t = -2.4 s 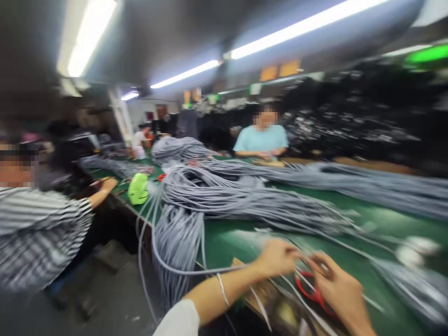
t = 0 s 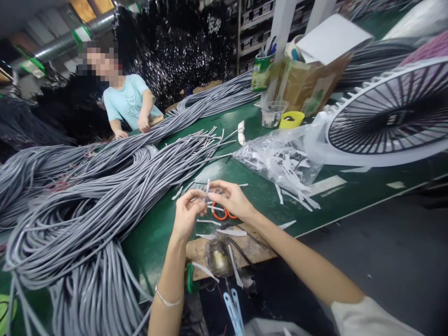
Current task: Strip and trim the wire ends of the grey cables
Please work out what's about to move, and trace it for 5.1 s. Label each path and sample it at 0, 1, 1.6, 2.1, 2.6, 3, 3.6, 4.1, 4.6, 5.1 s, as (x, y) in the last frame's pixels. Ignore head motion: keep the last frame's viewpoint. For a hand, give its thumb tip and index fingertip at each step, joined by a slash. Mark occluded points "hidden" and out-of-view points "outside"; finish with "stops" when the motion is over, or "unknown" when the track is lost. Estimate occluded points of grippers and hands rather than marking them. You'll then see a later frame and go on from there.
grey cable: (206, 191) (197, 197) (196, 201) (198, 199) (204, 196) (204, 193) (201, 195) (193, 191) (193, 200) (199, 196)
small dark snips: (218, 190) (230, 197) (227, 195) (224, 194) (225, 194) (224, 194) (221, 195) (242, 188) (231, 188) (220, 188)
left hand: (208, 200)/(205, 197) (199, 198)/(198, 196) (196, 200)/(200, 209) (198, 200)/(200, 206) (204, 200)/(207, 197) (206, 198)/(199, 208) (212, 197)/(208, 192) (196, 191)/(200, 190) (191, 185)/(201, 189) (202, 192)/(205, 191)
right hand: (209, 194)/(207, 190) (214, 191)/(211, 190) (215, 190)/(216, 195) (209, 190)/(213, 198) (208, 192)/(213, 200) (224, 179)/(228, 176) (204, 199)/(207, 200) (237, 190)/(236, 190) (223, 209)/(218, 202) (222, 199)/(217, 199)

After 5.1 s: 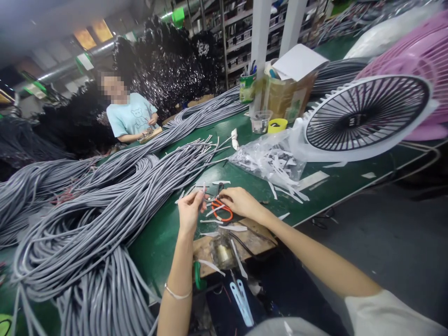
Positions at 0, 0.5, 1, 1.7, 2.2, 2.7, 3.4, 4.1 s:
orange-handled scissors: (221, 209) (221, 200) stops
left hand: (205, 190)/(207, 190) (199, 187)/(205, 192) (204, 188)/(208, 193) (209, 197)/(214, 198) (206, 197)/(212, 196) (207, 198)/(213, 198) (205, 192)/(209, 197) (206, 189)/(206, 201)
right hand: (223, 198)/(219, 200) (224, 193)/(224, 196) (220, 185)/(218, 181) (207, 185)/(216, 194) (205, 184)/(219, 194) (207, 186)/(221, 198) (210, 187)/(207, 192) (212, 184)/(210, 182)

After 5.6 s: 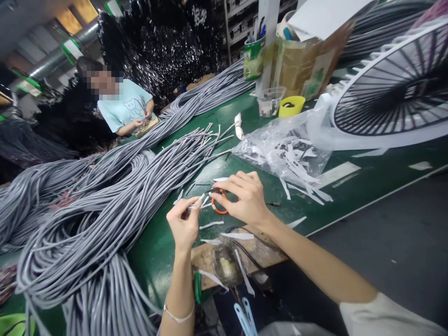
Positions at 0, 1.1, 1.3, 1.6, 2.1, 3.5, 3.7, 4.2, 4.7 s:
grey cable: (199, 202) (203, 205) (204, 205) (205, 205) (205, 204) (196, 196) (207, 199) (214, 222) (218, 236)
small dark snips: (223, 191) (230, 196) (229, 201) (227, 198) (226, 195) (207, 193) (222, 179) (236, 204) (238, 235)
left hand: (200, 201)/(203, 200) (206, 202)/(211, 205) (205, 201)/(211, 206) (207, 202)/(212, 209) (208, 200)/(209, 212) (198, 197)/(201, 193) (208, 202)/(212, 200) (213, 219)/(219, 219) (213, 239)/(223, 232)
right hand: (211, 191)/(214, 189) (213, 193)/(207, 194) (212, 197)/(202, 197) (210, 198)/(202, 198) (206, 196)/(209, 205) (205, 196)/(214, 208) (217, 183)/(221, 195) (222, 211)/(231, 218) (221, 230)/(225, 238)

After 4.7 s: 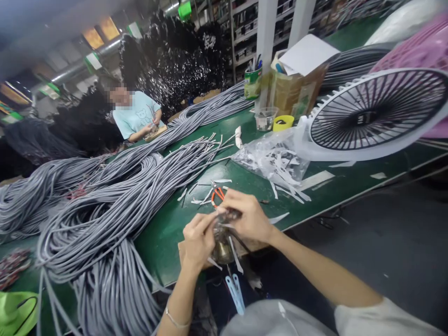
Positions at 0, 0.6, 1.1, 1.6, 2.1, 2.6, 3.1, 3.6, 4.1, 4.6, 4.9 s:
grey cable: (216, 217) (220, 245) (206, 228) (209, 251) (205, 261) (213, 264) (205, 247) (211, 245) (211, 241) (201, 233) (195, 232)
small dark snips: (230, 215) (234, 209) (239, 207) (240, 209) (229, 196) (218, 246) (229, 234) (232, 241) (235, 236) (247, 206) (251, 195)
left hand: (212, 221)/(220, 215) (220, 250)/(225, 238) (204, 232)/(207, 223) (211, 245)/(216, 249) (206, 253)/(212, 262) (211, 253)/(221, 266) (209, 246)/(209, 236) (205, 241)/(213, 240) (216, 246)/(212, 235) (205, 238)/(199, 226) (196, 236)/(196, 231)
right hand: (218, 210)/(221, 218) (221, 212)/(227, 219) (230, 210)/(226, 204) (246, 202)/(243, 204) (234, 198)/(227, 198) (220, 243)/(219, 246) (225, 231)/(225, 232) (218, 231)/(223, 243) (217, 232)/(224, 243) (229, 202)/(229, 192) (220, 202)/(216, 197)

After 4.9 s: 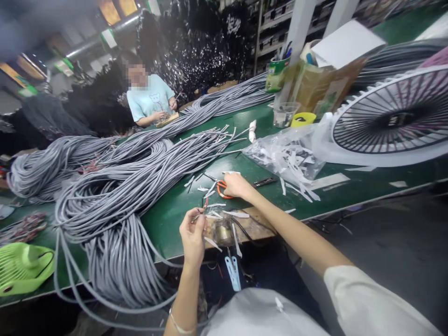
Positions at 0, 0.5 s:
orange-handled scissors: (223, 189) (232, 227)
left hand: (203, 214)/(202, 211) (204, 220)/(207, 228)
right hand: (226, 190)/(223, 185) (219, 224)/(225, 221)

